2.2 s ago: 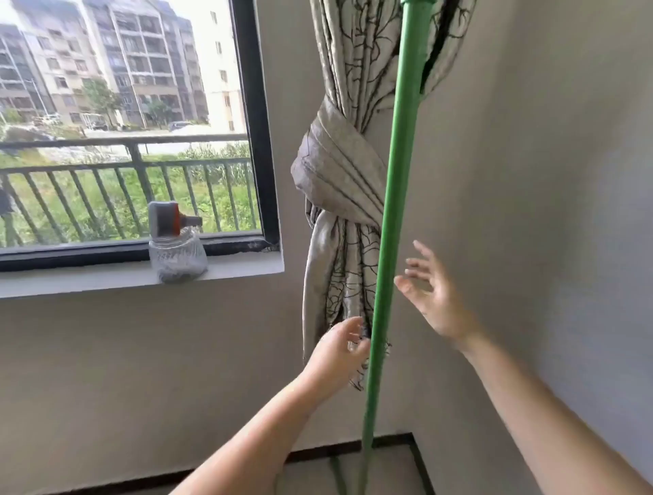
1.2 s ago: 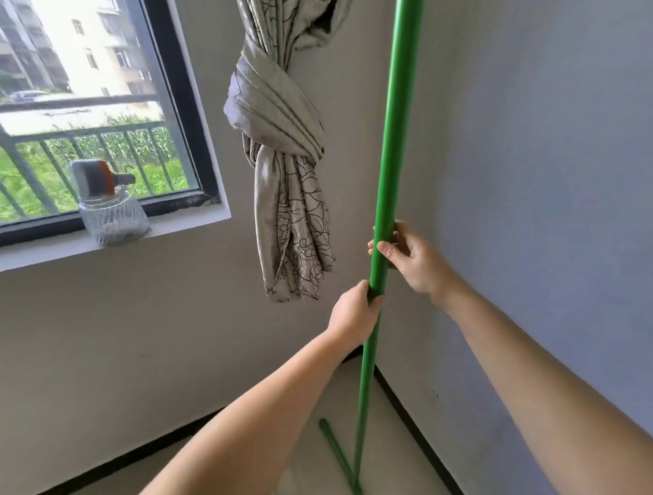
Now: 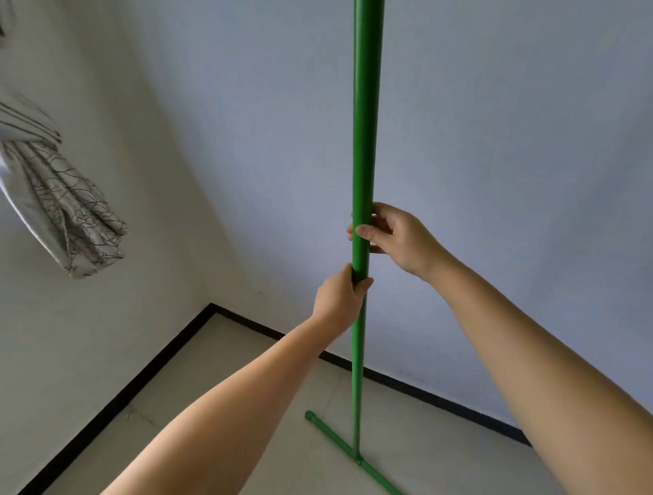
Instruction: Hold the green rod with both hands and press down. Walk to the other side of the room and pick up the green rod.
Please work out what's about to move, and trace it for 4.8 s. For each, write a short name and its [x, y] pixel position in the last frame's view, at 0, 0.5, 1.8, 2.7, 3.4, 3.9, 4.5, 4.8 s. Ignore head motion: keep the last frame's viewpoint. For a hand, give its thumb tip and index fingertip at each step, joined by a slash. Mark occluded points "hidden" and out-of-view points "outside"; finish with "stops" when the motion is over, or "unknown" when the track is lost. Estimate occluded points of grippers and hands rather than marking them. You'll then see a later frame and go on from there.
green pipe clothes rack: [362, 214] [648, 271] hidden hidden hidden hidden hidden hidden
left hand: [370, 275]/[362, 281] [611, 336]/[584, 338] outside unknown
right hand: [357, 226]/[352, 215] [638, 279]/[635, 266] unknown

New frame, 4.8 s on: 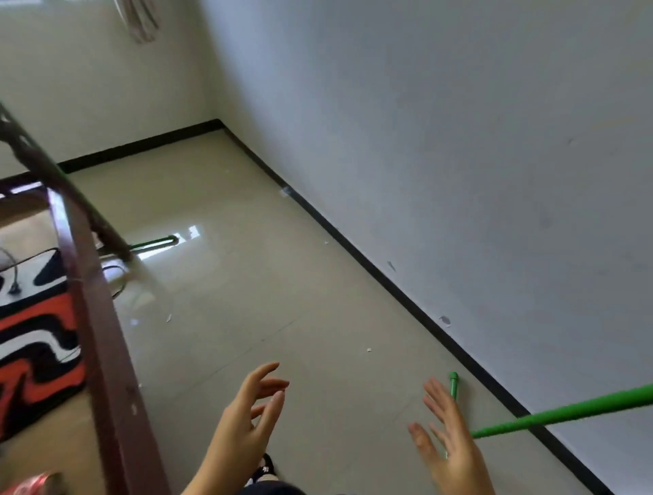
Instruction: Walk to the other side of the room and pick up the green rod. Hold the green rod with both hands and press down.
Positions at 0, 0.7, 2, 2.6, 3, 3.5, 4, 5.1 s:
green pipe clothes rack: [561, 414] [561, 414] [561, 414] [561, 414] [561, 414] [561, 414] [561, 414] outside
left hand: [281, 395]/[292, 370] [90, 351]/[71, 317] [85, 173]/[82, 170] [114, 100]/[109, 97] [74, 68]/[69, 63] [29, 68]/[14, 62] outside [53, 13]/[60, 21]
right hand: [402, 432]/[424, 383] [202, 319]/[195, 282] [141, 155]/[144, 148] [154, 87]/[156, 85] [115, 63]/[113, 58] [55, 50]/[39, 46] outside [77, 39]/[76, 37]

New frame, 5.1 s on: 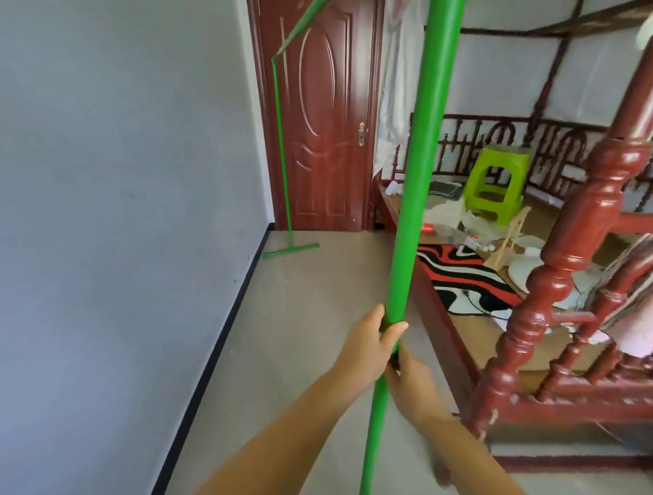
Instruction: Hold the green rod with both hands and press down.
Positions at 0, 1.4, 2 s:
green pipe clothes rack: [405, 250] [41, 273] [84, 246]
left hand: [408, 321]/[396, 320] outside outside
right hand: [382, 361]/[380, 354] outside outside

